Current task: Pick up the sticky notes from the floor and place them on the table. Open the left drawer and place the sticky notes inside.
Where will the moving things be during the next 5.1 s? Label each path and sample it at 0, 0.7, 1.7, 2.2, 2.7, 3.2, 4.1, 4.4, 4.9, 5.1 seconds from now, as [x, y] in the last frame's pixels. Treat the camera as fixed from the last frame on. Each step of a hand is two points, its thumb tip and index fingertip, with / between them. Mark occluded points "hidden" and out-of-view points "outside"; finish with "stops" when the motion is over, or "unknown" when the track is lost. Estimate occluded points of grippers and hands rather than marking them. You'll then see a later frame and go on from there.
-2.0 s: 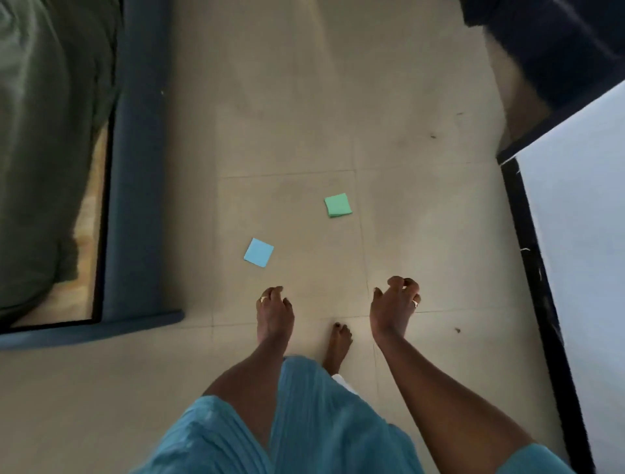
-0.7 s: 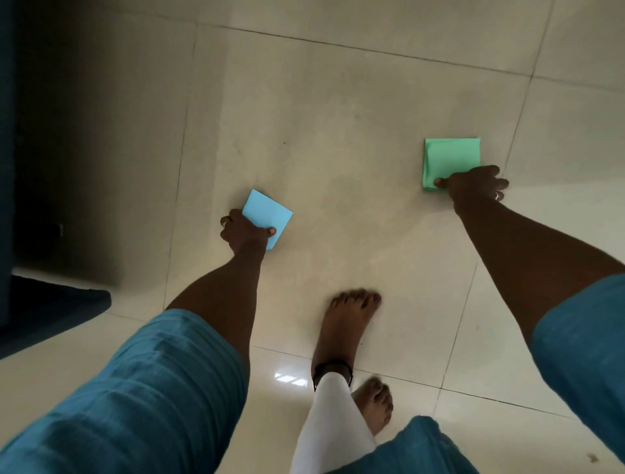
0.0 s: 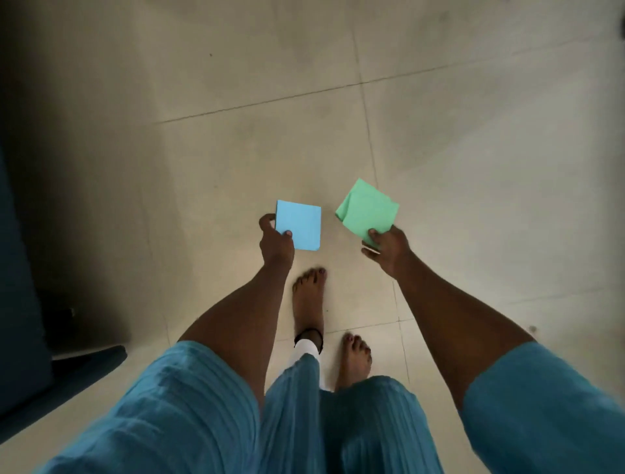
blue sticky note pad: [299, 226] outside hidden hidden hidden hidden hidden hidden hidden hidden
green sticky note pad: [368, 210] outside hidden hidden hidden hidden hidden hidden hidden hidden
left hand: [285, 235]/[274, 216] outside unknown
right hand: [369, 236]/[372, 227] outside unknown

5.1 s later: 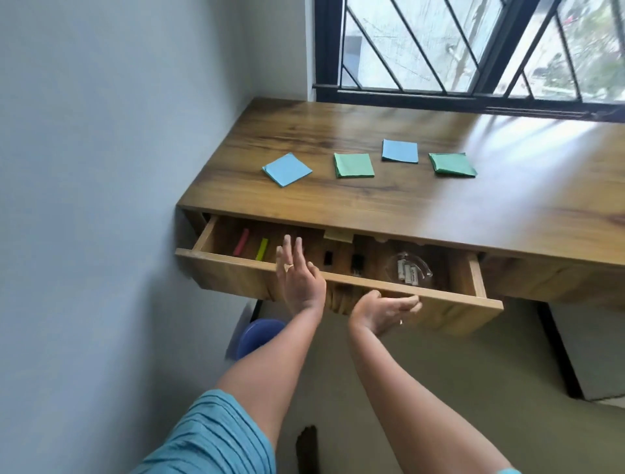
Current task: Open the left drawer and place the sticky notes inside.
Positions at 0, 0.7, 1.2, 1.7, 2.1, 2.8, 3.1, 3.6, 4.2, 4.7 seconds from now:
blue sticky note pad: [287, 169] [287, 169] [287, 169] [287, 169] [287, 169] [287, 169] [287, 169] [287, 172] [253, 231] [223, 320]
green sticky note pad: [353, 165] [353, 165] [353, 165] [353, 165] [353, 165] [353, 165] [353, 165] [349, 169] [308, 228] [267, 328]
wooden drawer: [337, 281] [329, 305] [324, 331] [318, 356] [319, 359] [328, 325] stops
left hand: [310, 264]/[298, 242] [312, 326]/[310, 334] [301, 391]/[299, 406] [291, 447]/[283, 461] [283, 454]/[274, 470] [270, 218]/[267, 228] [272, 174]/[256, 170] [283, 170]/[258, 164] [240, 235]/[226, 226] [209, 330]/[194, 315]
right hand: [384, 296]/[415, 297] [370, 342]/[363, 348] [366, 408]/[359, 402] [351, 473]/[352, 458] outside [351, 233]/[360, 241] [356, 173]/[370, 179] [339, 176]/[372, 178] [327, 229]/[327, 215] [285, 312]/[280, 302]

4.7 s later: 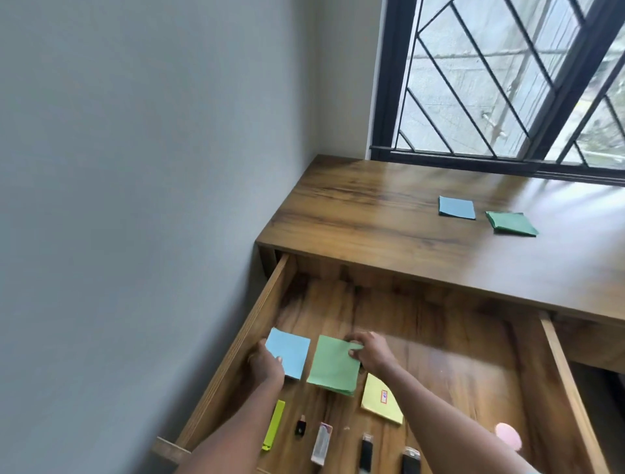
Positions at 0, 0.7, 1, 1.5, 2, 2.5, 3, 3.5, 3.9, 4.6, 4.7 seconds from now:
blue sticky note pad: [457, 208] [457, 208] [457, 208] [457, 208] [457, 208] [457, 208] [457, 207] [464, 219] [452, 273] [417, 337] [413, 337]
green sticky note pad: [512, 224] [512, 224] [512, 224] [512, 224] [512, 224] [512, 224] [514, 221] [514, 223] [500, 300] [500, 360] [500, 358]
left hand: [277, 360]/[263, 343] [305, 361]/[262, 343] [312, 353]/[276, 336] [422, 330]/[385, 307] [442, 250]/[416, 253] [446, 210]/[430, 212] [445, 214]/[437, 210] [451, 227]/[441, 216] [437, 292]/[451, 283] [404, 348]/[392, 327] [402, 347]/[388, 326]
right hand: [351, 351]/[345, 340] [334, 371]/[348, 347] [364, 353]/[376, 334] [515, 371]/[533, 359] [548, 266]/[569, 268] [500, 225]/[528, 222] [509, 233]/[510, 233] [530, 238]/[523, 248] [515, 323]/[505, 323] [474, 401]/[476, 391] [466, 393]/[471, 382]

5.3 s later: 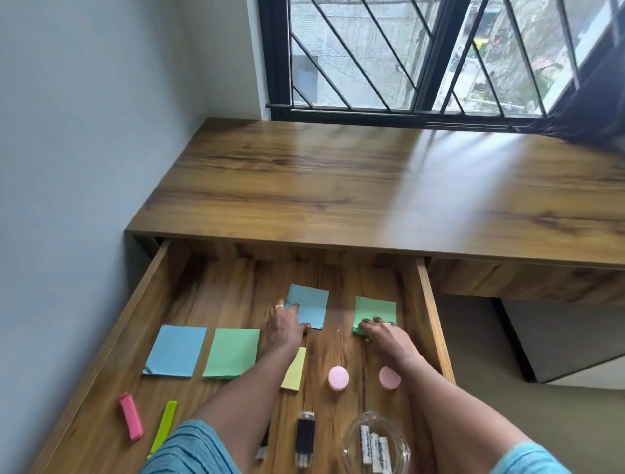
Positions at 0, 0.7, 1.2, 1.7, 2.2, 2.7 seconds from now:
blue sticky note pad: [308, 305] [308, 358] [308, 358] [308, 358] hidden hidden
green sticky note pad: [375, 314] [392, 376] [392, 376] [392, 376] hidden hidden
wooden drawer: [273, 362] [273, 362] [279, 365] [287, 326] [295, 290] [299, 276]
left hand: [307, 318]/[293, 299] outside/[273, 458] outside/[272, 466] [277, 420]/[238, 402] [291, 304]/[261, 302] [296, 257]/[269, 263]
right hand: [371, 335]/[359, 318] outside outside [358, 430]/[431, 419] [359, 309]/[414, 318] [350, 265]/[406, 273]

